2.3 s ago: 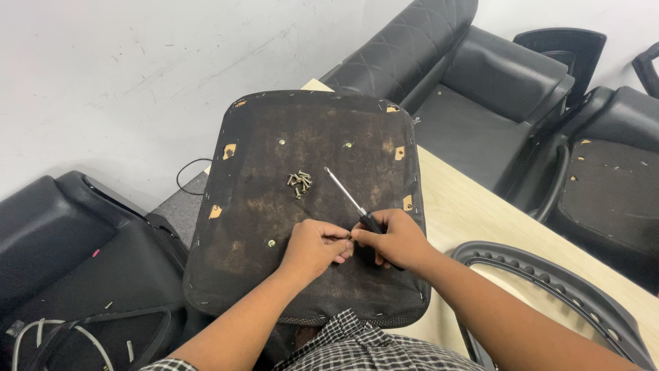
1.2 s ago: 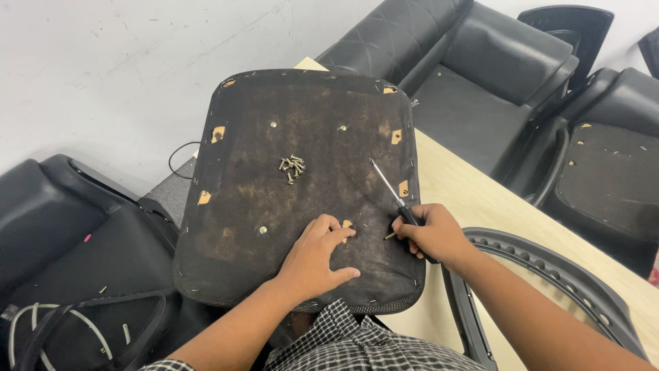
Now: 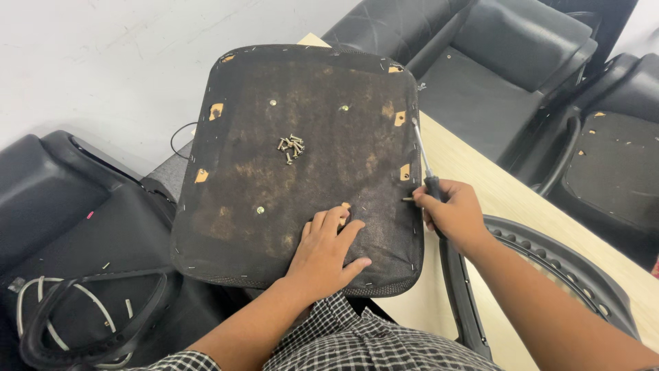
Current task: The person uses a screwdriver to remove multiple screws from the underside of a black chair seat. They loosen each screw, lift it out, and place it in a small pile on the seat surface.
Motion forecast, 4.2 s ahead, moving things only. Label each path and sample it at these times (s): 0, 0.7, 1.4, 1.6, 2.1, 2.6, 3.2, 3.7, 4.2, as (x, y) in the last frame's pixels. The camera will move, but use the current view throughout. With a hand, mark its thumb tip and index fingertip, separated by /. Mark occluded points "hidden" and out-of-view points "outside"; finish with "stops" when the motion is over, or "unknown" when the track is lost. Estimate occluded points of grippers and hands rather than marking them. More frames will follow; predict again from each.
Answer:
black-handled screwdriver: (429, 178) (435, 166) (435, 155) (412, 156) (386, 161) (386, 162) (386, 162) (384, 161) (415, 117)
black chair seat: (302, 170) (299, 180) (300, 188) stops
small metal screw: (408, 199) (411, 181) (412, 170) (391, 176) (373, 182) stops
left hand: (366, 263)/(361, 224) (358, 242)/(346, 222) (369, 234)/(354, 223) (373, 204)/(368, 183) (369, 187)/(372, 180) (369, 186)/(373, 178) (367, 185)/(371, 179) (363, 182)/(373, 175) (374, 182)/(377, 175)
right hand: (417, 198)/(415, 199) (419, 182)/(419, 185) (416, 167)/(415, 171) (397, 173)/(398, 179) (373, 182)/(379, 188) (370, 181)/(379, 188) (370, 179)/(376, 188) (368, 182)/(374, 186) (425, 134)/(426, 115)

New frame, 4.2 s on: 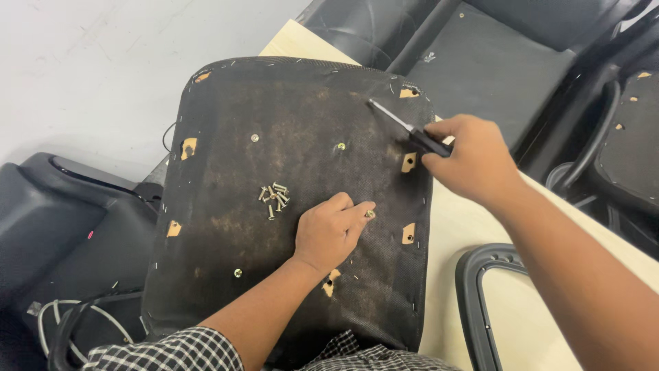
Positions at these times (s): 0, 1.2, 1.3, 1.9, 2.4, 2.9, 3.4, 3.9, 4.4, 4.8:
black-handled screwdriver: (415, 133) (424, 48) (424, 49) (469, 59) (388, 134) (371, 137) (369, 137) (371, 138) (369, 133) (360, 169)
small metal screw: (370, 214) (370, 218) (371, 218) (370, 217) (353, 173) (347, 157) (360, 150) (360, 150) (361, 159) (326, 192)
left hand: (371, 217)/(373, 207) (368, 221)/(374, 210) (368, 221)/(374, 209) (368, 222)/(371, 213) (354, 179)/(351, 179) (350, 161)/(351, 158) (362, 152)/(359, 156) (362, 152)/(358, 159) (361, 164)/(352, 168) (352, 196)/(348, 202)
right hand: (429, 155)/(429, 130) (425, 36)/outside (423, 39)/outside (488, 40)/(519, 15) (411, 150)/(425, 139) (390, 166)/(402, 141) (387, 167)/(400, 143) (389, 166)/(402, 142) (388, 161)/(398, 136) (372, 207)/(380, 176)

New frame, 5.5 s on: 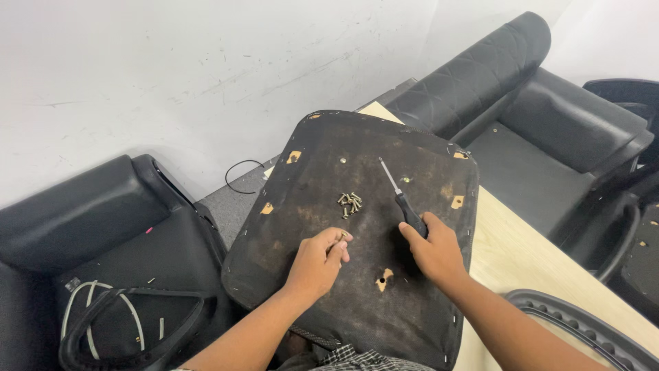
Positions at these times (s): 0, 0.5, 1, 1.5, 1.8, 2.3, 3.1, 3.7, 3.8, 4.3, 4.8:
black-handled screwdriver: (402, 199) (312, 182) (318, 184) (311, 186) (302, 219) (332, 241) (367, 265) (367, 271) (366, 270) (355, 259) (363, 264)
small metal screw: (341, 237) (259, 202) (250, 191) hidden hidden hidden hidden hidden hidden hidden hidden
left hand: (343, 244)/(350, 241) (252, 198)/(264, 187) (254, 194)/(265, 186) (254, 196)/(265, 195) (260, 177)/(270, 201) (291, 201)/(280, 228) (372, 279)/(344, 282) (375, 293)/(344, 290) (374, 307)/(343, 292) (368, 277)/(339, 285) (381, 272)/(362, 293)
right hand: (404, 225)/(414, 234) (321, 201)/(332, 196) (322, 203)/(331, 202) (318, 211)/(324, 209) (313, 244)/(314, 233) (346, 269)/(351, 255) (391, 278)/(396, 253) (396, 275)/(398, 250) (397, 273)/(400, 250) (373, 271)/(371, 263) (367, 281)/(366, 285)

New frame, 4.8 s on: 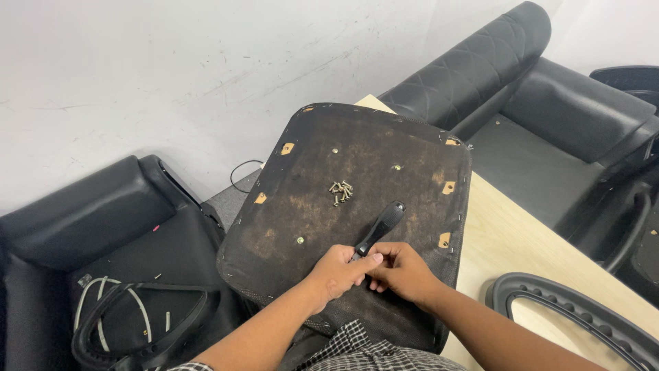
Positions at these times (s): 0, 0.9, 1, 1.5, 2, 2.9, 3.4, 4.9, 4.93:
black-handled screwdriver: (362, 248) (342, 248) (342, 247) (342, 249) (342, 247) (344, 250) (344, 249) (354, 242) (355, 240)
small metal screw: hidden (374, 251) (373, 249) (373, 251) (446, 181) (452, 183) hidden (465, 144) (465, 143)
left hand: (380, 256)/(362, 276) (352, 264)/(343, 270) (351, 263)/(341, 270) (361, 273)/(343, 272) (360, 268)/(344, 270) (357, 266)/(345, 272) (356, 267)/(345, 274) (362, 257)/(347, 264) (363, 256)/(348, 263)
right hand: (368, 266)/(366, 270) (378, 262)/(379, 261) (378, 259)/(377, 258) (383, 248)/(375, 249) (460, 181)/(450, 181) (453, 185)/(455, 187) (452, 189)/(457, 190) (472, 143)/(471, 138) (471, 142)/(470, 137)

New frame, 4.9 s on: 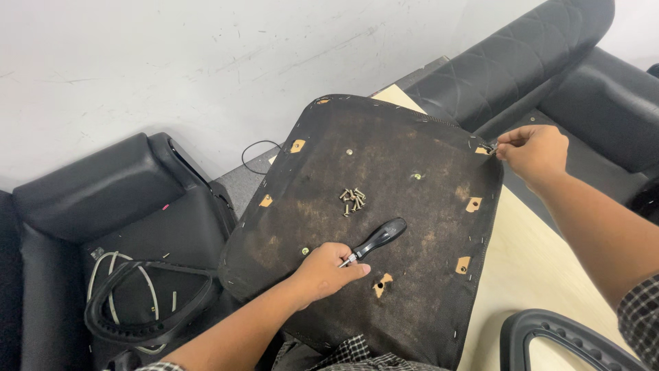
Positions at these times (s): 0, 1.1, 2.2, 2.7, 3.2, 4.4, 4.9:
small metal screw: (493, 149) (482, 145) hidden hidden hidden (420, 238) (415, 246)
right hand: (500, 149)/(500, 143) (487, 151)/(490, 144) (481, 150)/(485, 146) (490, 146)/(491, 143) (483, 147)/(487, 145) (424, 242)/(427, 238) (422, 242)/(420, 241)

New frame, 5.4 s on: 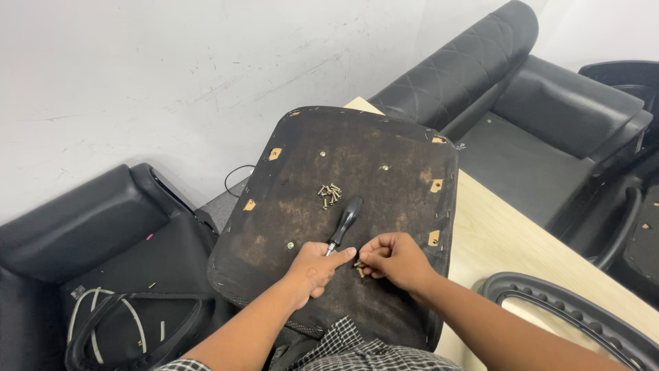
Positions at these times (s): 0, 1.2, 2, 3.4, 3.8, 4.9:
black-handled screwdriver: (336, 240) (334, 217) (328, 219) (328, 246) (328, 246) (328, 241)
black chair seat: (338, 225) (341, 225) (353, 228) (366, 224) (364, 225) (353, 222)
small metal screw: (357, 264) (334, 240) stops
left hand: (352, 250)/(334, 265) (335, 227)/(328, 239) (331, 230)/(328, 242) (328, 259)/(324, 273) (329, 259)/(323, 273) (332, 256)/(333, 264)
right hand: (364, 256)/(361, 259) (437, 166)/(461, 158) (473, 211)/(477, 222) (485, 205)/(482, 213) (481, 205)/(482, 213) (348, 269)/(343, 246)

